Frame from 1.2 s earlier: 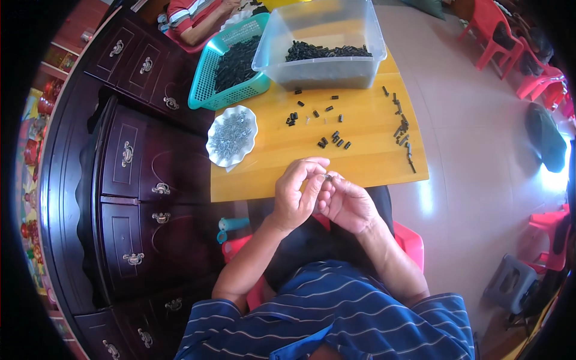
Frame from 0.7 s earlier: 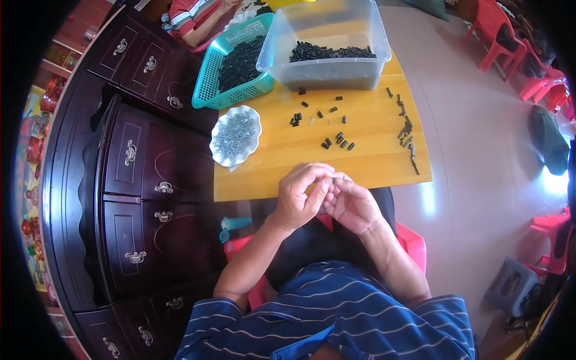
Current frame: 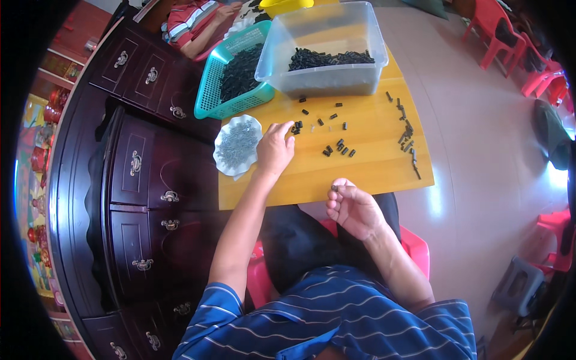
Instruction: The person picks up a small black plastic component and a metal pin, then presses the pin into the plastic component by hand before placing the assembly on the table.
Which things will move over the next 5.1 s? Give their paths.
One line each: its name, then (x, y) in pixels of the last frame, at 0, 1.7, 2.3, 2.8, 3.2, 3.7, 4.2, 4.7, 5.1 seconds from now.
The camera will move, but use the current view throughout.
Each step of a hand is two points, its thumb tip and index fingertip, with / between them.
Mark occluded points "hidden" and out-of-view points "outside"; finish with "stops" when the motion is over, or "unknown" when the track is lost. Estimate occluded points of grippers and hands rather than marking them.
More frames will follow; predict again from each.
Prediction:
small black plastic component: (334, 188) (324, 192) (323, 192) (323, 191) (323, 193) (325, 192) (304, 173) hidden hidden
left hand: (291, 135)/(292, 121) (316, 188)/(318, 177) (317, 186)/(323, 170) (316, 192)/(323, 169) (322, 195)/(326, 181) (325, 194)/(326, 184) (310, 178)/(311, 169) (237, 113)/(227, 95) (296, 129)/(293, 119)
right hand: (343, 186)/(337, 184) (332, 190)/(331, 190) (331, 192)/(325, 192) (329, 192)/(322, 192) (332, 191)/(324, 192) (338, 185)/(325, 188) (345, 180)/(334, 182) stops

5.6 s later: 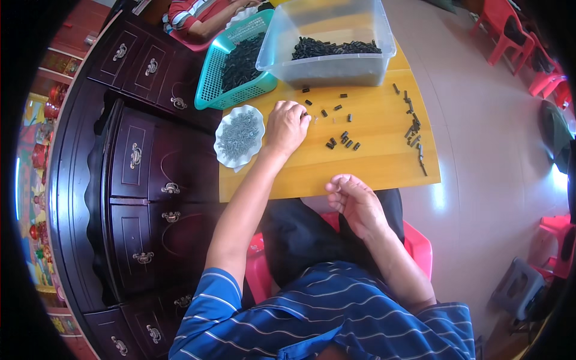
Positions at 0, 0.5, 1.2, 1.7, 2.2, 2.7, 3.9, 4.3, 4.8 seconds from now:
small black plastic component: (303, 115) (335, 179) (335, 182) (335, 181) (336, 180) (332, 181) (326, 188) stops
small metal pin: hidden hidden hidden hidden hidden (320, 165) (311, 175) (322, 180) (324, 183)
left hand: (306, 115)/(304, 110) (333, 183)/(333, 171) (295, 146)/(293, 138) (312, 126)/(309, 124) (312, 122)/(307, 122) (314, 161)/(312, 160) (309, 172)/(307, 169) (317, 173)/(320, 168) (321, 181)/(324, 173)

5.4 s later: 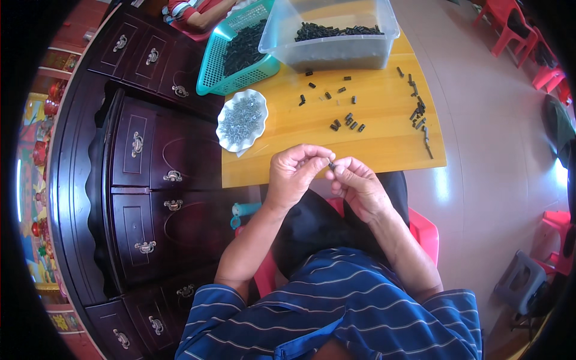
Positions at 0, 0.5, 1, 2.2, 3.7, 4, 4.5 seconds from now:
small black plastic component: (302, 98) (302, 98) (302, 98) (302, 98) (302, 98) (301, 97) (330, 134)
left hand: (325, 157)/(328, 152) (328, 156)/(330, 151) (333, 165)/(332, 142) (330, 168)/(336, 153) (295, 103)/(292, 91) (304, 100)/(301, 93) (323, 133)/(324, 128)

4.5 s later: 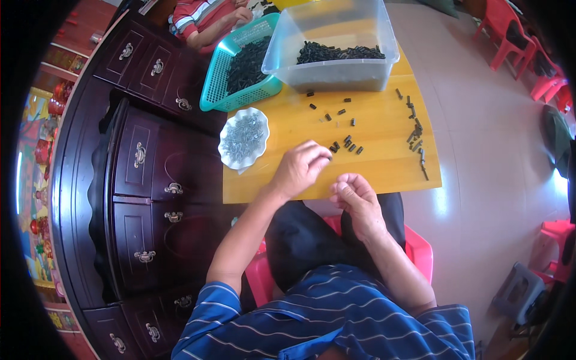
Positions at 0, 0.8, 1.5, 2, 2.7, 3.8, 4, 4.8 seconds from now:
small black plastic component: (329, 157) (337, 184) (336, 185) (333, 186) (329, 194) (346, 181) (343, 183) (301, 212)
small metal pin: hidden hidden (322, 128) (331, 181) hidden hidden hidden hidden
left hand: (323, 155)/(324, 150) (308, 128)/(311, 130) (321, 124)/(319, 122) (327, 178)/(324, 175) (329, 191)/(325, 185) (356, 213)/(364, 210) (354, 216)/(361, 211) (332, 226)/(331, 224)
right hand: (341, 180)/(338, 180) (344, 179)/(339, 179) (341, 182)/(336, 180) (343, 181)/(336, 179) (338, 186)/(333, 188) (355, 175)/(348, 175) (356, 175)/(348, 175) (323, 193)/(317, 194)

